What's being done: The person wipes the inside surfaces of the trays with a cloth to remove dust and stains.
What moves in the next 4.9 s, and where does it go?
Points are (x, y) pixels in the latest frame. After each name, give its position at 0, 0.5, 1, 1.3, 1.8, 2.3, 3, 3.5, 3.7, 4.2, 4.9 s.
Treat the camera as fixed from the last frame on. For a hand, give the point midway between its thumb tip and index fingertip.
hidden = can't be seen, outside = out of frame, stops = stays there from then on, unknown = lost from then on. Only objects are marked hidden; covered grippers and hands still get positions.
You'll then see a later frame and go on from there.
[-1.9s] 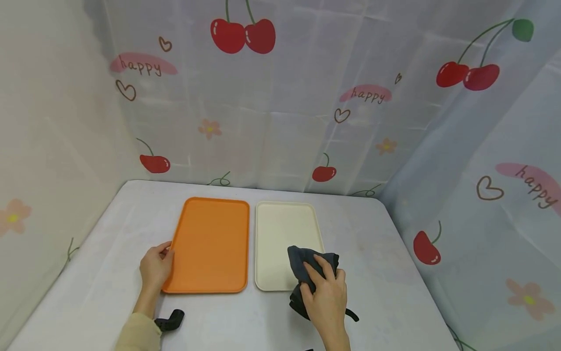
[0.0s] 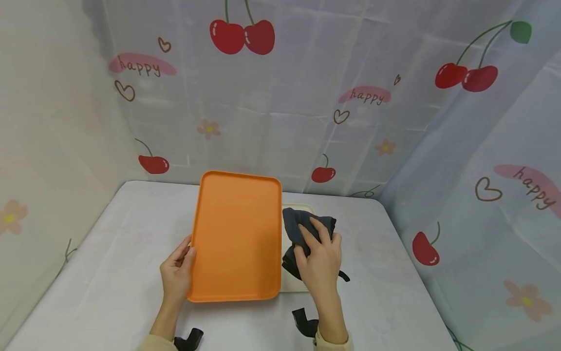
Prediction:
orange plastic tray: (238, 236) (250, 234) (258, 232) (261, 232) (264, 231) (268, 231) (272, 230) (269, 230) (267, 230) (263, 228) (258, 225)
dark grey cloth: (308, 240) (302, 210) (301, 200) (302, 199) (298, 196) (285, 193) (253, 191) (248, 192) (249, 193) (263, 194) (293, 195)
left hand: (195, 241) (208, 241) (214, 240) (218, 239) (221, 238) (224, 239) (228, 241) (224, 241) (223, 241) (220, 240) (215, 239)
right hand: (303, 235) (298, 206) (297, 195) (298, 194) (294, 190) (278, 186) (246, 186) (242, 188) (243, 188) (258, 187) (287, 189)

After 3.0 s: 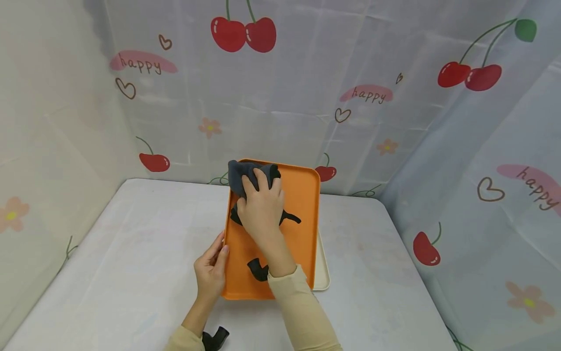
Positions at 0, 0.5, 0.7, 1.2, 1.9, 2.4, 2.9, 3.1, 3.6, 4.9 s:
orange plastic tray: (273, 229) (269, 229) (267, 229) (264, 227) (258, 224) (263, 225) (264, 224) (264, 224) (267, 224) (269, 224)
dark grey cloth: (253, 190) (248, 191) (250, 192) (264, 193) (293, 194) (298, 196) (295, 195) (291, 196) (277, 197) (246, 205)
left hand: (228, 240) (224, 240) (224, 240) (220, 239) (215, 237) (219, 237) (221, 236) stops
right hand: (247, 185) (242, 186) (244, 187) (259, 186) (288, 188) (294, 189) (290, 189) (286, 189) (271, 191) (239, 200)

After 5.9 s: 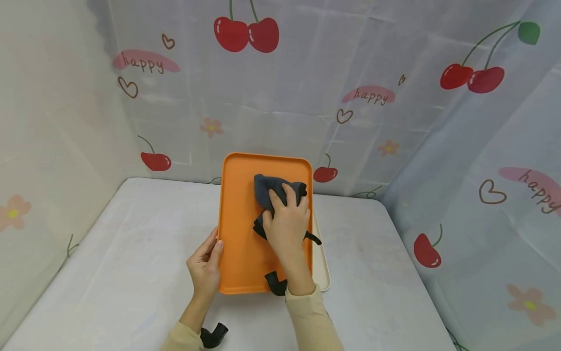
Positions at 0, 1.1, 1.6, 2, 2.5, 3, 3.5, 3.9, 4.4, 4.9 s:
dark grey cloth: (280, 205) (297, 209) (286, 210) (271, 211) (249, 217) (246, 217) (251, 217) (260, 216) (283, 212) (293, 212)
right hand: (273, 199) (292, 202) (279, 203) (264, 205) (242, 210) (239, 211) (245, 211) (251, 209) (273, 205) (286, 205)

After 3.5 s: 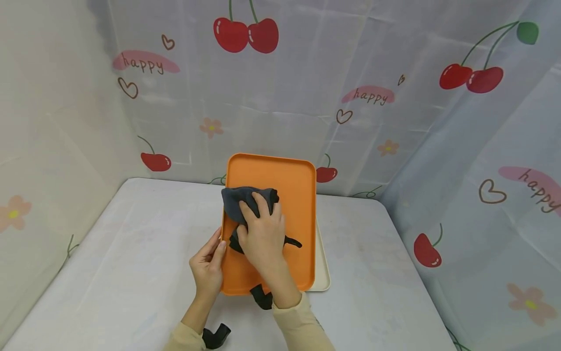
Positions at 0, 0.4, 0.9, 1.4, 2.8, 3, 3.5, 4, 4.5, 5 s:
dark grey cloth: (251, 217) (260, 215) (283, 212) (293, 212) (271, 220) (263, 223) (244, 231) (244, 231) (261, 228) (288, 226)
right hand: (245, 211) (251, 209) (273, 205) (286, 205) (261, 214) (254, 217) (236, 227) (235, 227) (253, 222) (279, 219)

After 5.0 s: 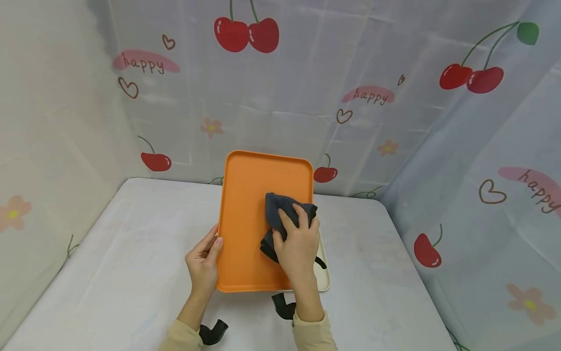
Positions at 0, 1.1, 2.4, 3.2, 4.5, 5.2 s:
dark grey cloth: (288, 225) (296, 227) (250, 239) (243, 240) (294, 238) (296, 239)
right hand: (280, 219) (288, 220) (242, 235) (236, 237) (285, 232) (289, 233)

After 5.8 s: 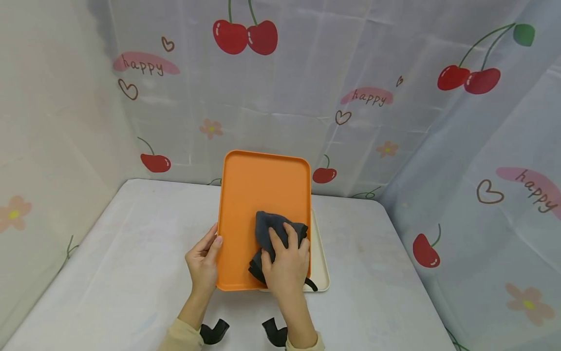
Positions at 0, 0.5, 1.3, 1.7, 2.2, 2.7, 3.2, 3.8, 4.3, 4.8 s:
dark grey cloth: (278, 245) (259, 251) (240, 256) (243, 255) (265, 253) (294, 249) (294, 250) (277, 254) (247, 266) (239, 271)
right hand: (270, 238) (250, 245) (230, 254) (235, 252) (257, 248) (286, 243) (287, 243) (269, 249) (239, 263) (228, 270)

